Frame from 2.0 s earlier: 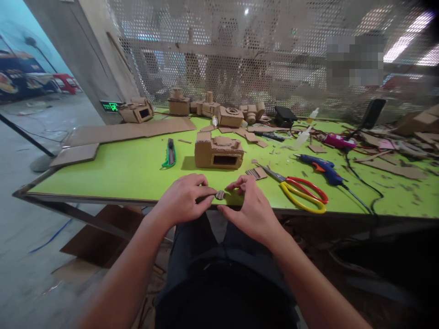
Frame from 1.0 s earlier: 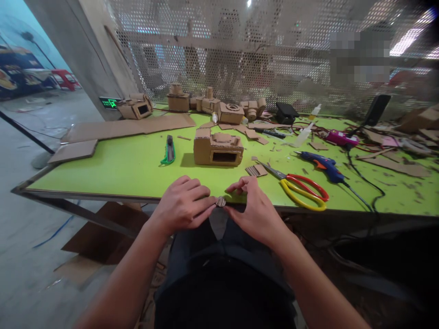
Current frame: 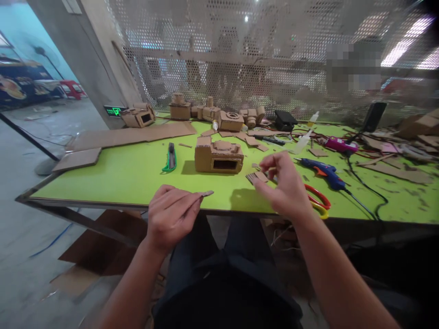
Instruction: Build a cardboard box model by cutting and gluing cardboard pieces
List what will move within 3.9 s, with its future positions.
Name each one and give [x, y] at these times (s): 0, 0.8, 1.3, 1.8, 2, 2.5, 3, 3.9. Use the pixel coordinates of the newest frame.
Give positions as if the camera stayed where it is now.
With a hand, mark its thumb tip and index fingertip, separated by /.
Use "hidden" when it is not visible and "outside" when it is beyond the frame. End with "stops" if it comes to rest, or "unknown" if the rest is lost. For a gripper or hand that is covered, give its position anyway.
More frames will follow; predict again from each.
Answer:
cardboard camera model: [219, 156] [219, 159] [220, 159] [220, 159] [220, 160] [216, 160] [212, 160] [215, 168]
small round cardboard disc: [207, 193] [201, 154] [202, 155] [202, 152] [202, 153] [198, 160] [191, 163] [193, 166]
left hand: [197, 201]/[203, 199] [199, 158]/[198, 164] [200, 158]/[199, 165] [201, 155]/[199, 162] [199, 156]/[197, 169] [204, 166]/[183, 130] [197, 170]/[178, 136] [198, 178]/[173, 138]
right hand: [254, 179]/[263, 167] [228, 164]/[233, 151] [230, 165]/[234, 152] [232, 166]/[234, 154] [232, 165]/[235, 154] [234, 167]/[231, 148] [231, 170]/[227, 146] [233, 165]/[226, 150]

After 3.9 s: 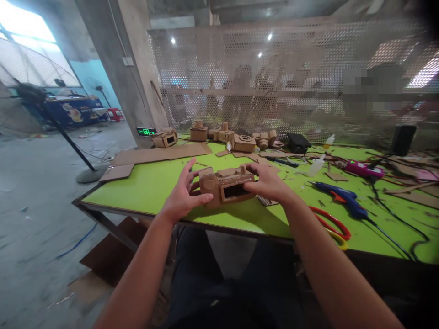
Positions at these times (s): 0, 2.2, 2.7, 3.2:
small round cardboard disc: [208, 184] [200, 178] [201, 177] [207, 181]
left hand: [212, 195]/[193, 159] [206, 186]/[191, 173] [205, 188]/[193, 173] [209, 191]/[193, 172]

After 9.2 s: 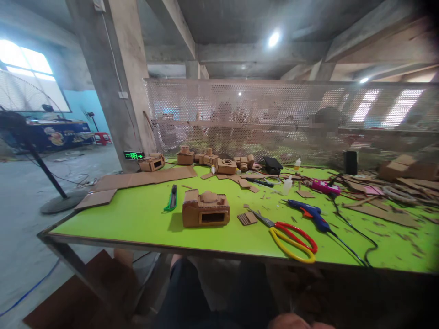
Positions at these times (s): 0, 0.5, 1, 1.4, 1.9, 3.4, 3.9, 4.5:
cardboard camera model: [206, 209] [206, 209] [206, 209] [205, 195] [212, 173] [217, 190] stops
small round cardboard disc: [190, 208] [190, 208] [190, 208] [189, 193] [198, 167] [203, 176] stops

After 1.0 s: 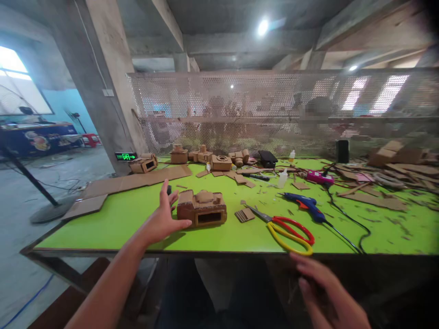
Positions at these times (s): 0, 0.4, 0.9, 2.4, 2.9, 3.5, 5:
cardboard camera model: [202, 209] [200, 195] [206, 171] [212, 187] [211, 185] [211, 183] [213, 182]
small round cardboard disc: [185, 210] [184, 194] [191, 167] [198, 176] stops
left hand: [192, 219]/[165, 183] [191, 202]/[186, 184] [198, 167]/[188, 162] [197, 173]/[198, 173] [193, 172]/[198, 171] [198, 172]/[198, 171] [201, 178]/[201, 174]
right hand: [296, 283]/[291, 270] [275, 219]/[268, 215] [232, 182]/[233, 162] [226, 198]/[229, 177] [225, 198]/[227, 178] [223, 199]/[228, 176] [227, 190]/[230, 177]

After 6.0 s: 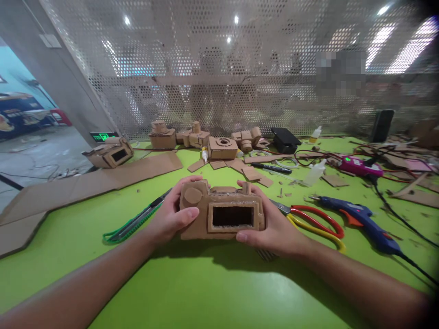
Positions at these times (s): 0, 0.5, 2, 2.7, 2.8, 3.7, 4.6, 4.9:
cardboard camera model: [221, 211] [212, 190] stops
flat rectangular cardboard piece: [251, 174] [251, 174] [207, 202] [200, 195] [205, 211] [205, 246] [186, 232] [197, 228]
left hand: [199, 210]/[200, 181] [203, 205]/[196, 168] [205, 208]/[199, 226] [194, 201]/[192, 219] [198, 217]/[191, 232] [211, 255]/[216, 250] [197, 225]/[215, 217] [221, 231]/[221, 209]
right hand: [238, 237]/[237, 185] [242, 199]/[246, 181] [232, 189]/[218, 204] [235, 186]/[240, 197] [248, 174]/[252, 189] [237, 207]/[247, 189] [253, 183]/[239, 191] [258, 194]/[237, 199]

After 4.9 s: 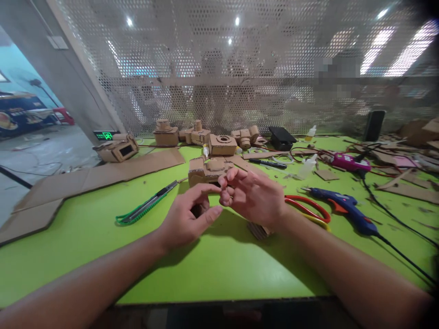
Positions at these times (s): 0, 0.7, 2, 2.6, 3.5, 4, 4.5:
flat rectangular cardboard piece: [200, 209] [195, 205] [193, 203] [191, 201] hidden hidden hidden
left hand: [220, 210]/[220, 193] [213, 202]/[219, 199] [209, 199]/[209, 204] [207, 198]/[206, 205] [216, 198]/[218, 201] [212, 199]/[213, 208] [204, 191]/[205, 197]
right hand: [251, 174]/[234, 181] [245, 178]/[230, 183] [237, 182]/[227, 187] [237, 170]/[229, 179] [215, 190]/[217, 207] [212, 191]/[216, 212] [224, 182]/[219, 189]

